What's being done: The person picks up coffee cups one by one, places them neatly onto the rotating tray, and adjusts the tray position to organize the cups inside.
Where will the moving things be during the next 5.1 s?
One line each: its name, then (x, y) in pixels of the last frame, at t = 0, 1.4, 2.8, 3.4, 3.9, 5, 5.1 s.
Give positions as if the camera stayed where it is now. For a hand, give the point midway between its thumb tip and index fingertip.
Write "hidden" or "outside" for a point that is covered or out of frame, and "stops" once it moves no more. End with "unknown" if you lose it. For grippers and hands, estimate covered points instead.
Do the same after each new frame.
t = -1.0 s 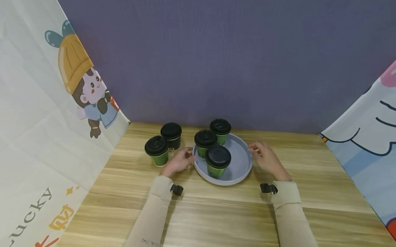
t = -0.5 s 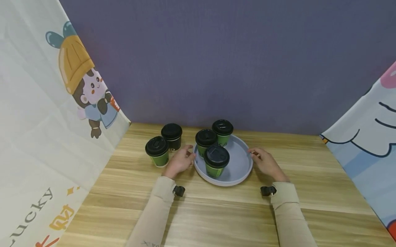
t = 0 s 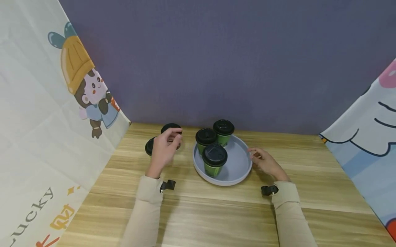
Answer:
green coffee cup with black lid: (153, 149) (163, 151) (175, 153) (187, 149) (192, 151) (212, 158) (213, 158)
green coffee cup with black lid: (214, 160) (213, 151) (206, 150) (206, 141) stops
green coffee cup with black lid: (206, 141) (216, 134) (215, 134) (220, 133) stops
green coffee cup with black lid: (223, 132) (237, 136) (237, 137) (240, 140) stops
left hand: (183, 133) (166, 142) (180, 142) (189, 140) (196, 145) (219, 154) (220, 154)
right hand: (251, 154) (250, 162) (253, 156) stops

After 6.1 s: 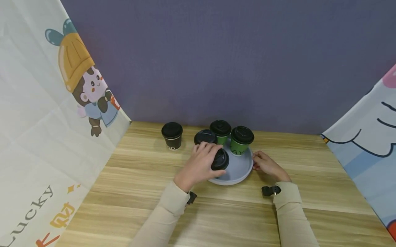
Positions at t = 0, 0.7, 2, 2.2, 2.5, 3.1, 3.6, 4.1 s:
green coffee cup with black lid: (218, 161) (221, 163) (215, 161) (214, 161) (210, 160) stops
green coffee cup with black lid: (220, 132) (220, 132) (224, 132) (224, 133) (226, 134) stops
green coffee cup with black lid: (241, 140) (241, 140) (243, 143) (244, 143) (244, 145) stops
left hand: (227, 160) (231, 161) (225, 157) (222, 156) (210, 145) (179, 135) (179, 137) (180, 140)

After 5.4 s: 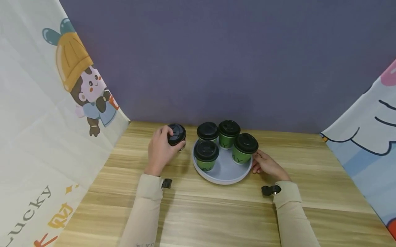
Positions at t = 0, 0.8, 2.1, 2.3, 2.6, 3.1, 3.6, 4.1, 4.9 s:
green coffee cup with black lid: (206, 156) (205, 154) hidden hidden (197, 145) stops
black coffee cup with black lid: (176, 137) (175, 133) (205, 147) (212, 150) (218, 157) (221, 162) stops
green coffee cup with black lid: (245, 148) (245, 150) (244, 157) stops
left hand: (179, 139) (177, 134) (212, 144) (219, 148) (225, 154) (225, 158) (227, 164) stops
right hand: (254, 155) (254, 157) (253, 163) stops

